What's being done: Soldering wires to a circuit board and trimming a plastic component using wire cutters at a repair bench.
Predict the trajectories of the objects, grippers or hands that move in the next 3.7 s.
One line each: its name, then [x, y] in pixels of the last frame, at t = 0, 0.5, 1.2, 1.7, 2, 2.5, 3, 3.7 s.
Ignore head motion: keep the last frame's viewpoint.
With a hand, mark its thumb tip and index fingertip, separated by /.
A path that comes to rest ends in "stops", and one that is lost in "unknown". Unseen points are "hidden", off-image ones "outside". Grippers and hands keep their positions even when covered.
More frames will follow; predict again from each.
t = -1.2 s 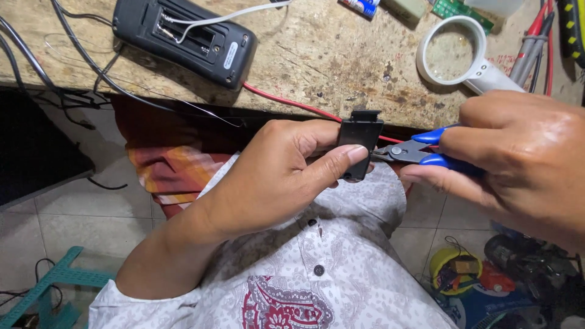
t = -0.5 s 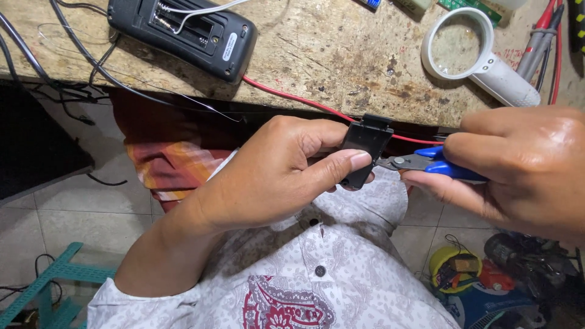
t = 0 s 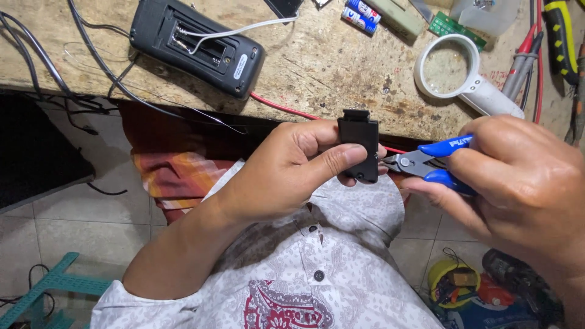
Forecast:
black plastic battery cover: [358, 146] [357, 139] [357, 134] [367, 151] [376, 136] [354, 132] [358, 133] [363, 145]
blue-handled wire cutters: [431, 164] [428, 157] [423, 160] [426, 132] [428, 114] [429, 142] [419, 150] [399, 175]
left hand: [363, 152]/[383, 155] [361, 148]/[376, 142] [362, 138]/[379, 132] [354, 143]/[370, 145] [332, 156]/[365, 133] [354, 145]/[357, 108] [354, 148]/[364, 107] [359, 153]/[376, 130]
right hand: [408, 188]/[476, 184] [396, 179]/[456, 170] [397, 168]/[467, 197] [397, 153]/[388, 163] [392, 138]/[398, 153] [410, 158]/[416, 145] [398, 169]/[413, 154] [401, 173]/[398, 214]

